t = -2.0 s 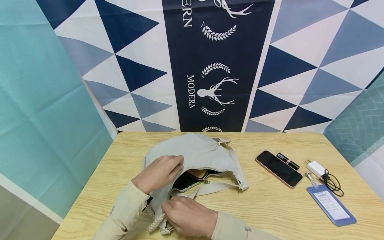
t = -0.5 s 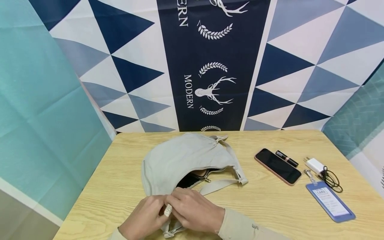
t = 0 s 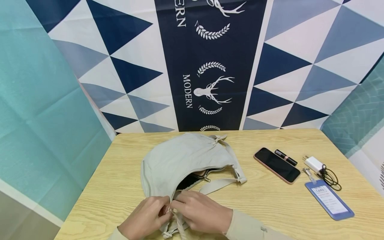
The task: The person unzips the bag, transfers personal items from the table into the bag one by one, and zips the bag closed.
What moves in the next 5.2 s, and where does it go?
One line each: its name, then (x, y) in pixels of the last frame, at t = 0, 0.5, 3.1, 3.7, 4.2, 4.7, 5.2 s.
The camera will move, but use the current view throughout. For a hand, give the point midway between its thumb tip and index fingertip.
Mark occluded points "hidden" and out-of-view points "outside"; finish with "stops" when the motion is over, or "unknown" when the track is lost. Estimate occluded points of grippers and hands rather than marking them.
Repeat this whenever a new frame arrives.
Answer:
blue ID card holder: (329, 199) (329, 199) (314, 210) (283, 206) (244, 201) (218, 183) (206, 177)
left hand: (174, 213) (177, 203) (166, 173) stops
right hand: (183, 211) (232, 192) (323, 220) (293, 214) (253, 208) (229, 189) (219, 186)

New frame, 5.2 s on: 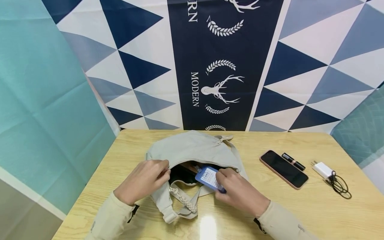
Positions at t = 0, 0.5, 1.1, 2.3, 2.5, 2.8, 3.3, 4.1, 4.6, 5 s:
blue ID card holder: (212, 179) (204, 175) (202, 175) (200, 170) (200, 168) (200, 167) (198, 165) stops
right hand: (225, 188) (214, 182) (211, 183) (213, 198) (213, 194) (209, 186) (203, 184) (204, 189) (232, 168) (261, 158)

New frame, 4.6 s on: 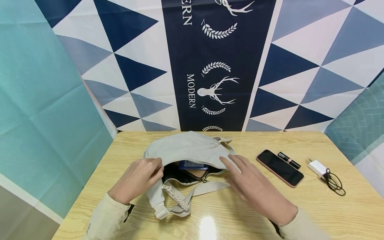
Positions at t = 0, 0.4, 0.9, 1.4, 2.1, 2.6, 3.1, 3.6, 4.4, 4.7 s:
black lipstick tube: (289, 160) (289, 160) (289, 160) (289, 160) (288, 160) (287, 154) (282, 152) (269, 149) (243, 158) (229, 164)
right hand: (228, 168) (257, 158) (291, 150) (301, 157) (299, 163) (297, 159) (292, 157) (280, 153) (255, 161) (241, 165)

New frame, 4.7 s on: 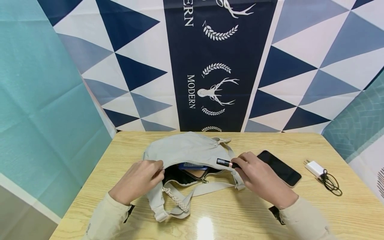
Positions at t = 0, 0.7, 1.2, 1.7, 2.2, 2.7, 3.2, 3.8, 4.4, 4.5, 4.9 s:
black lipstick tube: (229, 164) (198, 175) (186, 178) hidden hidden hidden hidden hidden hidden hidden hidden
left hand: (166, 174) (166, 174) (166, 175) (166, 175) (167, 177) (167, 178) (166, 179) (168, 183) (168, 183) (167, 183) (166, 204)
right hand: (240, 165) (209, 176) (199, 183) (196, 188) (190, 192) (195, 201) (200, 200) (190, 207) (177, 205) (178, 205) (177, 198)

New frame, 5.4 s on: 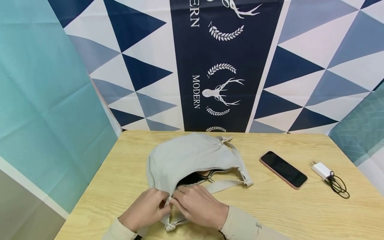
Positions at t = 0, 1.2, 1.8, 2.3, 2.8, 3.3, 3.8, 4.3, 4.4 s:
left hand: (170, 207) (171, 210) (172, 211) (171, 211) (172, 211) (172, 213) (171, 212) (202, 192) (214, 185)
right hand: (181, 203) (196, 189) (206, 180) (211, 174) (220, 169) (229, 164) (238, 164) (238, 168) (237, 168)

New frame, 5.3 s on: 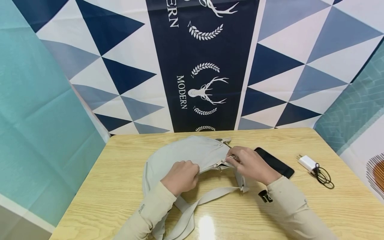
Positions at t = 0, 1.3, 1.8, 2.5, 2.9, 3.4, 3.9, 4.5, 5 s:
light grey shoulder bag: (187, 161) (188, 161) (189, 161) (191, 169) (190, 170) (189, 170) (190, 169) (187, 169) (184, 170)
left hand: (199, 176) (198, 174) (197, 176) (195, 191) (197, 198) (192, 211) (197, 202) (229, 166) (238, 165)
right hand: (232, 160) (250, 160) (259, 170) (258, 192) (261, 181) (244, 179) (246, 177) (242, 172) (242, 173)

